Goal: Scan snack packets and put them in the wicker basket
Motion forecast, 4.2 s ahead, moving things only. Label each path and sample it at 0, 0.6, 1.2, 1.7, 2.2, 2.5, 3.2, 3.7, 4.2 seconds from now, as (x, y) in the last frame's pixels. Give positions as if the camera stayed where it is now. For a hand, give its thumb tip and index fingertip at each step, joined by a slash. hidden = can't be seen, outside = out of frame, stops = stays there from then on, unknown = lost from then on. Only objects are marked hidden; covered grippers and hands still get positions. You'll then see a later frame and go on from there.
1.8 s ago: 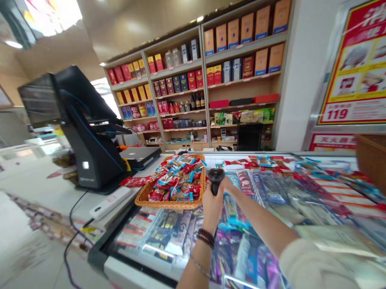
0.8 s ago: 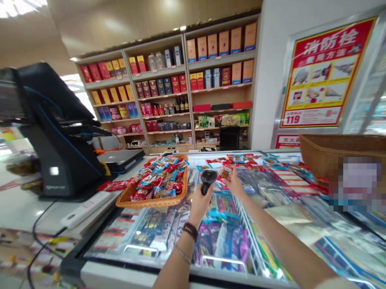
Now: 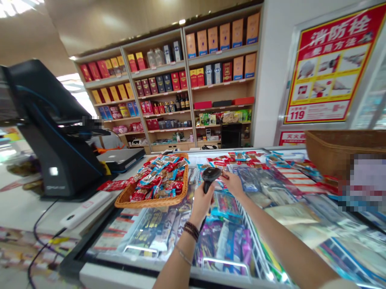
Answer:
black handheld barcode scanner: (210, 177) (201, 171) (143, 165) (169, 165) (202, 174) (202, 174) (205, 174) (207, 177) (210, 177)
red-edged snack packet: (223, 174) (223, 170) (173, 156) hidden hidden hidden hidden hidden hidden
blue-edged snack packet: hidden hidden hidden hidden hidden (212, 168) (221, 169) stops
left hand: (216, 181)/(212, 190) (207, 172)/(203, 183) (151, 164)/(150, 174) (176, 165)/(174, 176) (209, 174)/(206, 183) (208, 174)/(206, 183) (212, 176)/(209, 183) (213, 179)/(209, 187) (216, 180)/(211, 190)
right hand: (219, 176)/(218, 177) (219, 172)/(221, 170) (174, 157)/(173, 154) (208, 162)/(208, 162) (219, 167)/(221, 169) (212, 166)/(215, 167) (216, 172)/(218, 171) (220, 174)/(220, 177) (221, 173)/(221, 175)

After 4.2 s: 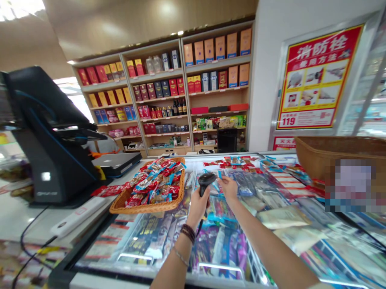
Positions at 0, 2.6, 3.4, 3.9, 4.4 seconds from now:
bunch of red and blue snack packets: (238, 163) (236, 159) (220, 179) (222, 184) (222, 184)
right hand: (217, 177)/(217, 180) (233, 161)/(238, 159) (214, 180)/(216, 175) (221, 171)/(220, 174) (219, 173)/(219, 172)

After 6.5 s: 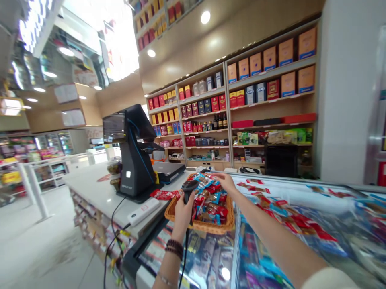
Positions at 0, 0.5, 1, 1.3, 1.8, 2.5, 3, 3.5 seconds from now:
black handheld barcode scanner: (189, 189) (241, 191) (272, 212) (279, 213) (276, 212) (270, 206) (218, 180) hidden
red-edged snack packet: hidden hidden (307, 217) (312, 213) (300, 207) (300, 206) (249, 174) (216, 178)
left hand: (196, 190)/(192, 201) (250, 196)/(242, 206) (284, 219)/(276, 227) (292, 225)/(283, 232) (288, 217)/(281, 227) (282, 213)/(275, 224) (226, 182)/(220, 194) unknown
right hand: (215, 178)/(212, 176) (316, 209)/(313, 208) (302, 219)/(308, 214) (314, 215)/(329, 214) (303, 214)/(309, 212) (306, 212)/(311, 214) (252, 176)/(258, 179) (221, 180)/(218, 177)

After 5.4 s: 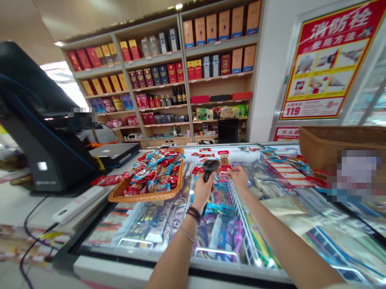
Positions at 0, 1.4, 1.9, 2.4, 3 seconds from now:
black handheld barcode scanner: (209, 168) (166, 149) (137, 159) (168, 156) (205, 169)
red-edged snack packet: (224, 161) (204, 144) (167, 152) hidden hidden
left hand: (216, 171)/(212, 180) (173, 150)/(170, 162) (145, 158)/(143, 169) (175, 156)/(172, 168) (211, 169)/(207, 179)
right hand: (226, 166)/(230, 170) (206, 145)/(206, 147) (172, 151)/(172, 150) (209, 157)/(208, 158) (222, 172)/(225, 168)

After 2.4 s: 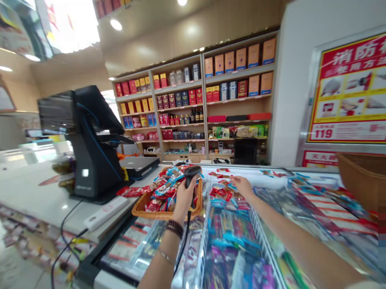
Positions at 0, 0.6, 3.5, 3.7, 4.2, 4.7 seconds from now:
black handheld barcode scanner: (191, 174) (226, 192) (175, 178) (198, 177) (223, 192) (224, 192)
left hand: (198, 175)/(193, 187) (234, 193)/(228, 203) (183, 179)/(179, 191) (206, 178)/(201, 191) (230, 193)/(226, 204) (231, 194)/(227, 202)
right hand: (228, 178)/(227, 179) (244, 196)/(246, 192) (217, 176)/(214, 177) (242, 182)/(240, 181) (239, 185)/(245, 191) (243, 191)/(243, 193)

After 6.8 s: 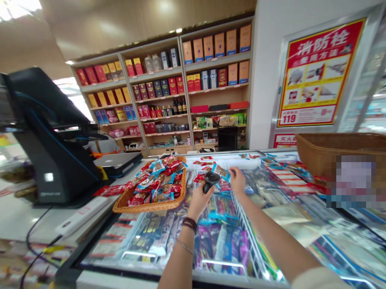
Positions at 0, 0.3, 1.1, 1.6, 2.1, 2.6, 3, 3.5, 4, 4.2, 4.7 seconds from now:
black handheld barcode scanner: (210, 180) (211, 180) (198, 172) (139, 169) (133, 181) (192, 168) (199, 178) (200, 177) (211, 179) (210, 179) (206, 177)
blue-edged snack packet: (221, 172) (222, 172) (222, 168) (175, 155) hidden hidden hidden hidden hidden hidden hidden
red-edged snack packet: hidden hidden hidden hidden hidden hidden (211, 176) (223, 174) stops
left hand: (216, 186)/(212, 190) (216, 187)/(212, 190) (205, 174)/(200, 181) (147, 170)/(145, 179) (138, 182)/(137, 192) (198, 169)/(195, 179) (205, 178)/(203, 187) (206, 178)/(203, 187) (216, 182)/(212, 190) (215, 182)/(210, 191) (211, 177)/(207, 188)
right hand: (229, 169)/(228, 171) (230, 168)/(228, 171) (227, 167)/(227, 169) (178, 153)/(179, 153) (172, 162)/(173, 164) unknown

